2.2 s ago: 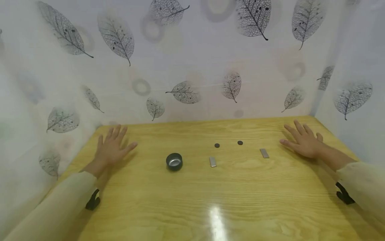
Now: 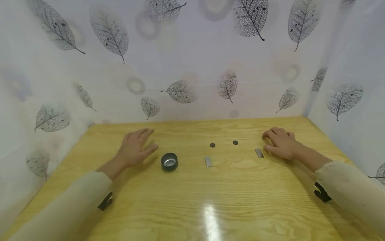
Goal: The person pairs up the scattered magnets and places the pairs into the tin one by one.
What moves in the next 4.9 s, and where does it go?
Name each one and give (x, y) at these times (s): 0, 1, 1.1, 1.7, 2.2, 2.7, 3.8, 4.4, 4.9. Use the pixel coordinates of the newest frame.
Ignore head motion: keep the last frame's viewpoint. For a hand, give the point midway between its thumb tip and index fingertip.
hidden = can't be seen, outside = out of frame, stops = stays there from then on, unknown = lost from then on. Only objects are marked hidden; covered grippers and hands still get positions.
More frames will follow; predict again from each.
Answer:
rectangular silver magnet: (259, 153) (259, 153) (259, 153) (259, 153) (259, 152) (258, 152) (249, 152) (245, 153) (244, 154)
left hand: (155, 137) (172, 146) (173, 146) (181, 151) (186, 156) (190, 160) (196, 162) (203, 162) (208, 162)
right hand: (264, 142) (257, 147) (258, 147) (258, 151) (258, 153) (259, 153) (251, 154) (247, 154) (245, 156)

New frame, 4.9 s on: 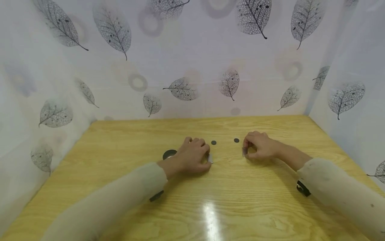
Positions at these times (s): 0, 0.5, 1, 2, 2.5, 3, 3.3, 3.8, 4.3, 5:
rectangular silver magnet: (245, 152) (238, 155) (237, 155) (230, 157) (228, 157) (226, 157) (225, 157) (222, 158) stops
rectangular silver magnet: (210, 159) (210, 158) (211, 158) (212, 158) (212, 157) (213, 157) (215, 157) (219, 158) stops
left hand: (209, 159) (210, 158) (209, 157) (211, 158) (211, 158) (212, 158) (214, 157) (217, 160) (217, 158) (206, 157)
right hand: (246, 153) (240, 156) (238, 155) (233, 158) (231, 158) (228, 158) (227, 158) (225, 159) (223, 159) (219, 159)

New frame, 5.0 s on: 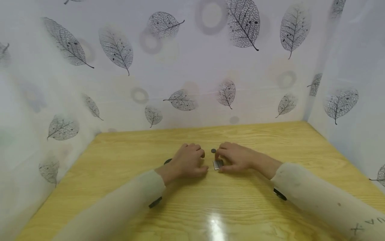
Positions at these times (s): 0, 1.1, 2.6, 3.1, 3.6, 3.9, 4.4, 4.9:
small round dark tin: (168, 161) (168, 161) (171, 167) (171, 166) (172, 165) (175, 165) (177, 164) (179, 165)
rectangular silver magnet: (220, 165) (219, 163) (221, 158) (223, 157) (224, 155) (222, 155) stops
rectangular silver magnet: (216, 165) (216, 163) (217, 158) (218, 157) (218, 154) stops
left hand: (205, 163) (177, 160) (171, 168) (171, 167) (172, 167) (174, 166) (176, 166) (179, 165)
right hand: (217, 165) (218, 165) (215, 161) (218, 159) (217, 155) stops

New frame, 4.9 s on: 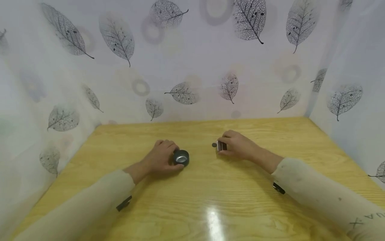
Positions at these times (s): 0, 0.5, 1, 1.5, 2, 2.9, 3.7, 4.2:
small round dark tin: (181, 159) (181, 158) (184, 158) (186, 157) (189, 157) (196, 155) stops
rectangular silver magnet: (223, 147) (223, 146) (220, 147) (218, 149) (215, 150) (213, 151) (209, 153) (209, 154)
rectangular silver magnet: (220, 147) (219, 147) (217, 147) (214, 149) (212, 150) (210, 151) (205, 152) (205, 153)
left hand: (180, 159) (181, 160) (183, 159) (186, 159) (188, 159) (195, 157) stops
right hand: (219, 149) (218, 149) (215, 149) (213, 150) (210, 153) (208, 155) (205, 156) (211, 156)

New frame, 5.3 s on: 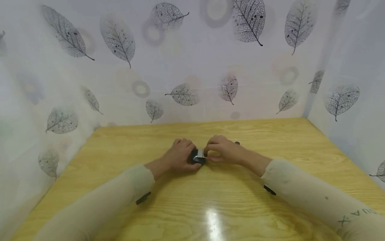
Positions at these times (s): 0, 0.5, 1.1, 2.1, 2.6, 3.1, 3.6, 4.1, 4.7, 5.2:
left hand: (198, 158) (197, 158) (197, 158) (197, 159) (197, 159) (198, 160) (201, 156) (204, 153) (210, 150) (214, 149)
right hand: (206, 157) (203, 157) (202, 157) (204, 159) (207, 155) (223, 145) (230, 144) (236, 144) stops

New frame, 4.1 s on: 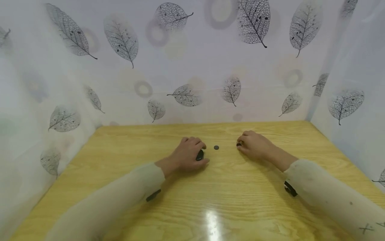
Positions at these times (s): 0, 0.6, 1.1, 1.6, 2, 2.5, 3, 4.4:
round dark magnet: (239, 145) (238, 143) (237, 144) (231, 148) (225, 149) (219, 151) stops
left hand: (207, 154) (213, 151) (216, 150) (216, 152) (216, 152) (212, 152) (206, 152) (195, 152)
right hand: (238, 145) (236, 144) (237, 145) (229, 149) (223, 151) (220, 152) stops

